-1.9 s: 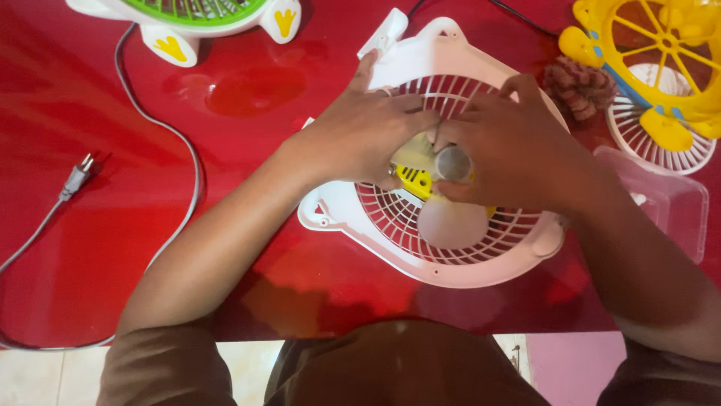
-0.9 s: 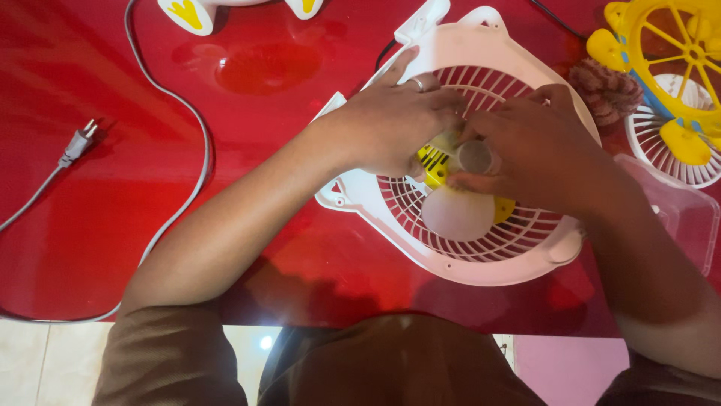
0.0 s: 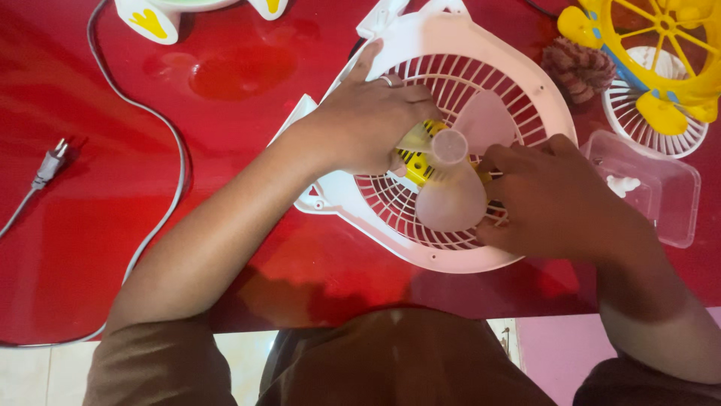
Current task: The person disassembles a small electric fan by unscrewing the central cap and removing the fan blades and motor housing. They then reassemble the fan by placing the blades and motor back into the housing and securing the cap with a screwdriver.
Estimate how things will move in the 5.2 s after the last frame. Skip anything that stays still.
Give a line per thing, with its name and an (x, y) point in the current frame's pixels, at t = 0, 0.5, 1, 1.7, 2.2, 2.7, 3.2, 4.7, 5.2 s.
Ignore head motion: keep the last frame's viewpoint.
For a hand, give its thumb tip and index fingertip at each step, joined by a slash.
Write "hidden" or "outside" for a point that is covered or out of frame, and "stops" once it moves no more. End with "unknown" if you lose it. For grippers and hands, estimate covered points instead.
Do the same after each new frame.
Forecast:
white fan housing with grille: (442, 144) (441, 148) (496, 130) (501, 131) (490, 134) (500, 135) (505, 130) (467, 152) (442, 153)
translucent three-blade fan propeller: (449, 149) (447, 154) (465, 140) (465, 140) (474, 137) (485, 138) (488, 135) (456, 154) (430, 157)
red and black screwdriver: hidden hidden hidden hidden hidden hidden hidden (599, 91) (538, 123)
left hand: (385, 169)/(435, 123) (388, 177)/(448, 125) (463, 202)/(506, 154) (447, 249)/(473, 234) (406, 223)/(428, 214) (448, 248)/(461, 207) (442, 224)/(474, 181) (454, 171)/(484, 129) (416, 153)/(462, 141)
right hand: (481, 233)/(484, 192) (482, 229)/(471, 193) (666, 180)/(673, 159) (687, 222)/(693, 221) (677, 220)/(695, 219) (676, 235)/(687, 231) (661, 238)/(676, 233) (578, 95)/(603, 66) (523, 142)/(519, 109)

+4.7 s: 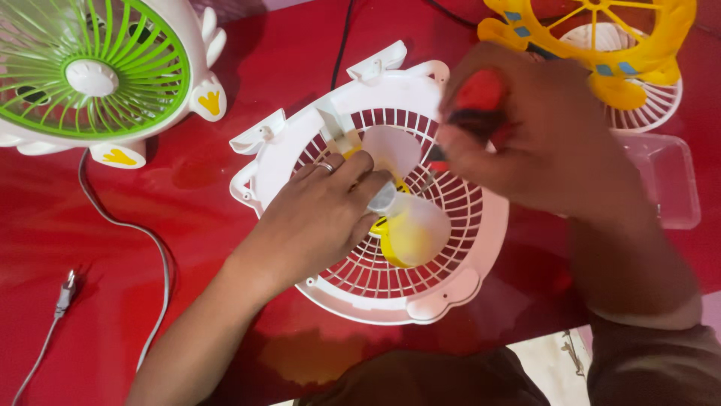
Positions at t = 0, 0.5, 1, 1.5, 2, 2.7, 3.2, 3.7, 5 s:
white fan housing with grille: (377, 201) (355, 208) (349, 228) (342, 232) (339, 236) (322, 246) (318, 245) (328, 245) (328, 245)
translucent three-blade fan propeller: (381, 197) (354, 209) (345, 226) (336, 235) (336, 233) (320, 245) (316, 244) (316, 230) (316, 230)
red and black screwdriver: (464, 122) (412, 171) (396, 172) (396, 191) (366, 199) (371, 220) (363, 215) (365, 209) (330, 190)
left hand: (373, 221)/(388, 174) (332, 214)/(371, 191) (317, 235)/(365, 208) (313, 234)/(355, 214) (315, 238)/(348, 222) (294, 245)/(328, 230) (310, 256)/(334, 224) (342, 228)/(349, 174) (341, 218)/(333, 168)
right hand: (447, 130)/(458, 99) (403, 193)/(392, 163) (399, 186)/(389, 159) (402, 209)/(386, 177) (365, 226)/(350, 192) (373, 244)/(356, 212) (356, 240)/(344, 209) (357, 240)/(345, 206) (355, 232)/(324, 182)

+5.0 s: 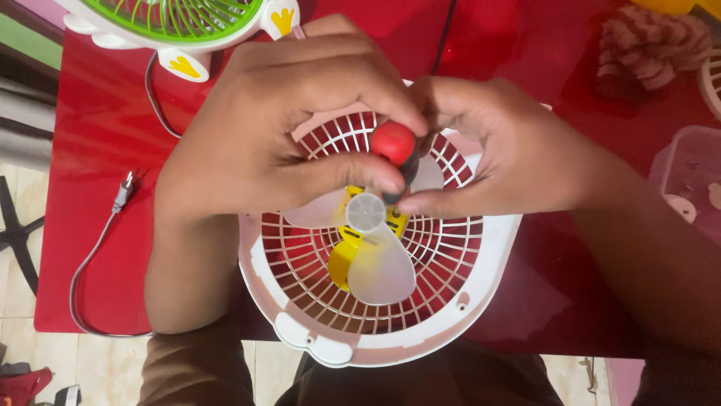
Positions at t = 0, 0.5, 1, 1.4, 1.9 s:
red and black screwdriver: (393, 158) (363, 155) (392, 178) (400, 175) (393, 168)
left hand: (403, 203)/(406, 134) (388, 193)/(380, 148) (386, 222)/(403, 156) (397, 229)/(407, 158) (401, 227)/(403, 153)
right hand: (412, 215)/(385, 142) (392, 218)/(378, 149) (395, 225)/(374, 167) (409, 232)/(396, 187) (402, 228)/(388, 177)

